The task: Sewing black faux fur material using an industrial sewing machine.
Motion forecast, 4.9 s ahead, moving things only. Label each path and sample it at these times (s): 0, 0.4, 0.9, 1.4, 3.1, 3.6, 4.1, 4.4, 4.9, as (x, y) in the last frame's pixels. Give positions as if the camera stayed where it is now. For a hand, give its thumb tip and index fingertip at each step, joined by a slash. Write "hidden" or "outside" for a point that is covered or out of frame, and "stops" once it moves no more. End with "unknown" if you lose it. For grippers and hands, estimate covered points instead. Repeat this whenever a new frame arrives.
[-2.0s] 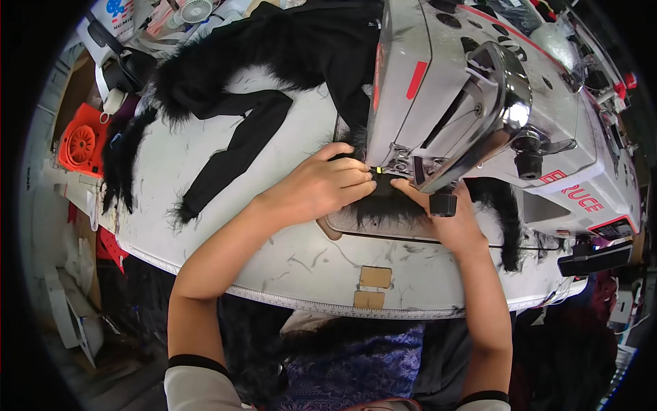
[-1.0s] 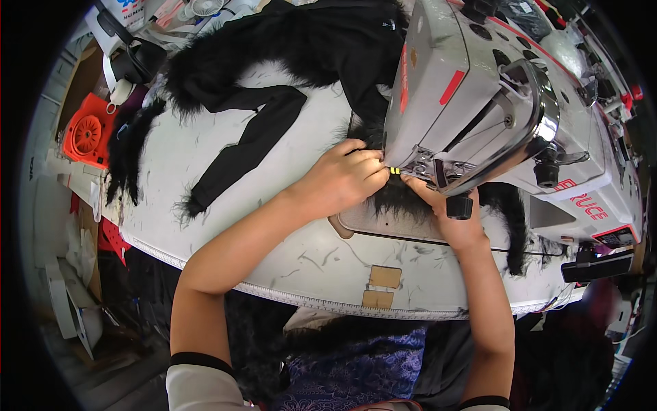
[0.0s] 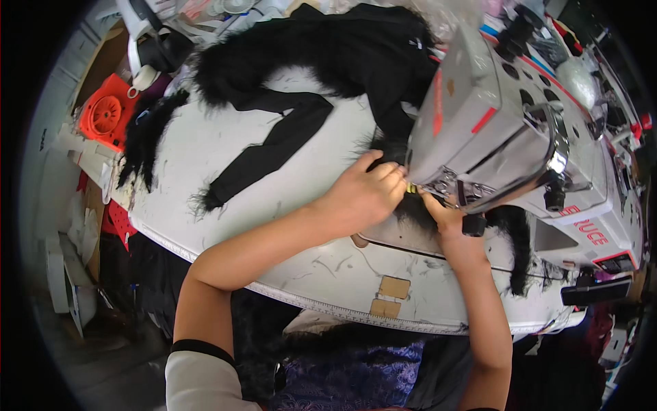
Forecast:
black fur-trimmed garment: (347, 67) (348, 62) (347, 64) (358, 72) (362, 70) (348, 66) (358, 67) (362, 75) (359, 75)
left hand: (388, 200)/(398, 183) (386, 198)/(397, 189) (394, 220)/(402, 215) (382, 212)/(397, 200) (382, 204)/(397, 197) (389, 208)/(393, 204) (379, 198)/(388, 196) (374, 207)/(398, 201) (377, 209)/(392, 205)
right hand: (447, 213)/(421, 188) (454, 217)/(434, 191) (437, 239)/(423, 211) (434, 218)/(430, 194) (432, 213)/(424, 200) (432, 211)/(424, 196) (426, 208)/(423, 197) (422, 206)/(424, 202) (435, 220)/(422, 208)

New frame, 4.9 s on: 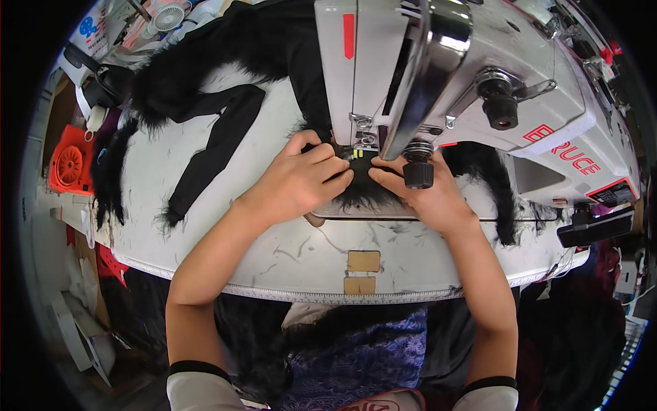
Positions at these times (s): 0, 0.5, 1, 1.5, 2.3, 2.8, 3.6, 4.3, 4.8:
left hand: (328, 184)/(342, 176) (323, 186)/(339, 177) (331, 190)/(350, 176) (318, 189)/(337, 176) (325, 179)/(322, 178) (330, 180)/(343, 173) (336, 174)/(352, 163) (338, 165)/(350, 157) (334, 165)/(346, 158)
right hand: (395, 181)/(377, 172) (398, 188)/(378, 171) (407, 192)/(382, 178) (397, 188)/(380, 178) (397, 193)/(385, 178) (398, 189)/(387, 177) (403, 181)/(378, 164) (408, 181)/(376, 156) (408, 181)/(377, 154)

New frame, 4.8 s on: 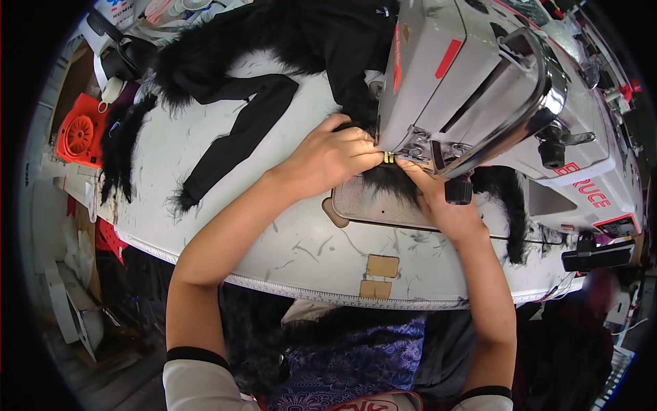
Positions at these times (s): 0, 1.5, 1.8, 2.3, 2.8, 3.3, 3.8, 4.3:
black fur-trimmed garment: (312, 46) (312, 48) (312, 46) (313, 48) (311, 48) (314, 46) (308, 59) (309, 59)
left hand: (359, 166)/(371, 160) (353, 177)/(356, 178) (354, 182)/(360, 180) (353, 163)/(365, 163) (354, 173)/(363, 170) (353, 171)/(369, 165) (345, 164)/(377, 159) (353, 166)/(377, 160)
right hand: (427, 190)/(401, 160) (425, 191)/(404, 177) (418, 190)/(395, 175) (430, 178)/(404, 158) (430, 182)/(405, 161) (416, 190)/(404, 174) (421, 181)/(407, 164) (420, 183)/(401, 158)

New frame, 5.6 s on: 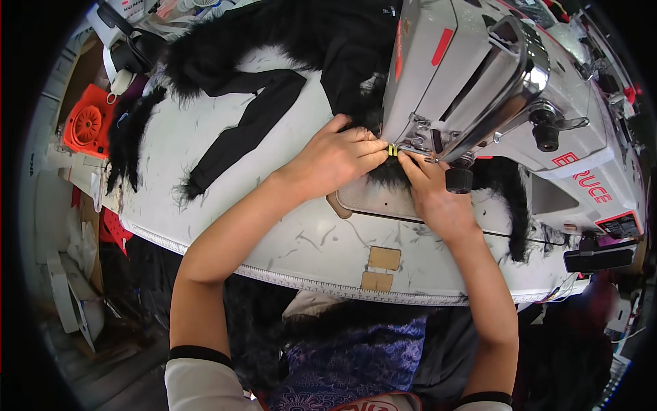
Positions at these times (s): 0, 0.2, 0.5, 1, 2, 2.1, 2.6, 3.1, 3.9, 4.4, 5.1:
black fur-trimmed garment: (316, 45) (317, 45) (316, 46) (298, 51) (280, 59) (277, 61) (271, 59) (286, 59) (286, 71) (284, 74) (263, 67)
left hand: (362, 165)/(378, 155) (362, 163)/(378, 154) (358, 171)/(374, 161) (310, 109)/(315, 102) (244, 74)/(256, 68) (248, 71)/(265, 71) (237, 78)/(245, 75) (277, 137)/(274, 118) (266, 138)/(255, 65) (259, 184)/(270, 58) (239, 103)/(233, 70)
right hand: (419, 181)/(404, 156) (420, 184)/(406, 157) (423, 184)/(403, 159) (430, 170)/(430, 157) (312, 112)/(304, 127) (317, 118)/(313, 138) (314, 115)/(317, 103) (334, 113)/(331, 106) (347, 118)/(334, 110) (347, 123)/(329, 104) (321, 129)/(310, 111)

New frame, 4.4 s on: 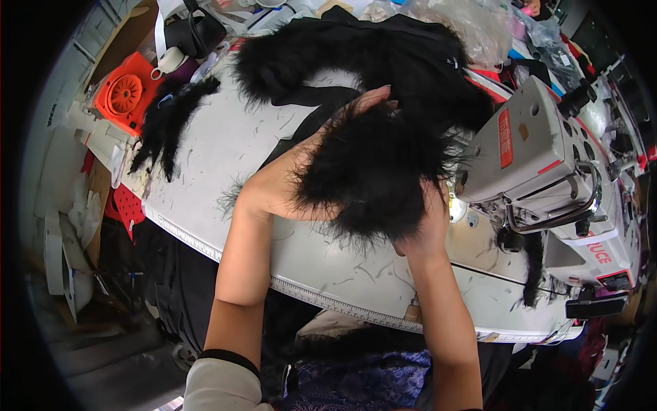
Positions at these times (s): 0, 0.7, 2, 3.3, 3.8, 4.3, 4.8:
black fur-trimmed garment: (380, 113) (357, 98) (354, 53) (369, 57) (416, 61) (411, 64) (414, 84)
left hand: (359, 218)/(382, 97) (321, 125)/(321, 89) (267, 8)/(250, 7) (320, 67)/(302, 55) (426, 99)/(418, 77) (393, 236)/(395, 213) (390, 226)/(397, 213)
right hand: (419, 171)/(400, 146) (404, 174)/(393, 153) (364, 182)/(372, 150) (397, 253)/(393, 236) (408, 241)/(403, 212) (407, 236)/(403, 200) (403, 250)/(422, 210)

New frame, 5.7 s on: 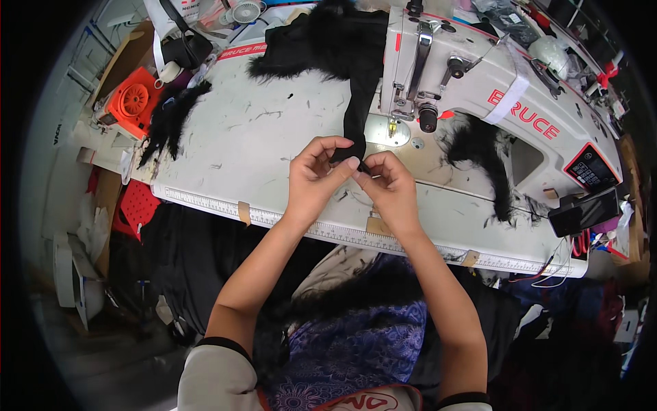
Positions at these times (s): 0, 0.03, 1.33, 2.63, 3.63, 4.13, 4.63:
left hand: (347, 166)/(348, 144) (348, 164)/(348, 143) (380, 109)/(385, 101) (369, 110)/(377, 103) (369, 116)/(374, 113) (363, 149)/(377, 143) (366, 162)/(384, 146)
right hand: (354, 174)/(362, 166) (356, 174)/(364, 166) (413, 143)/(418, 137) (413, 138)/(420, 144) (415, 140)/(419, 142) (429, 149)/(426, 141) (413, 157)/(401, 140)

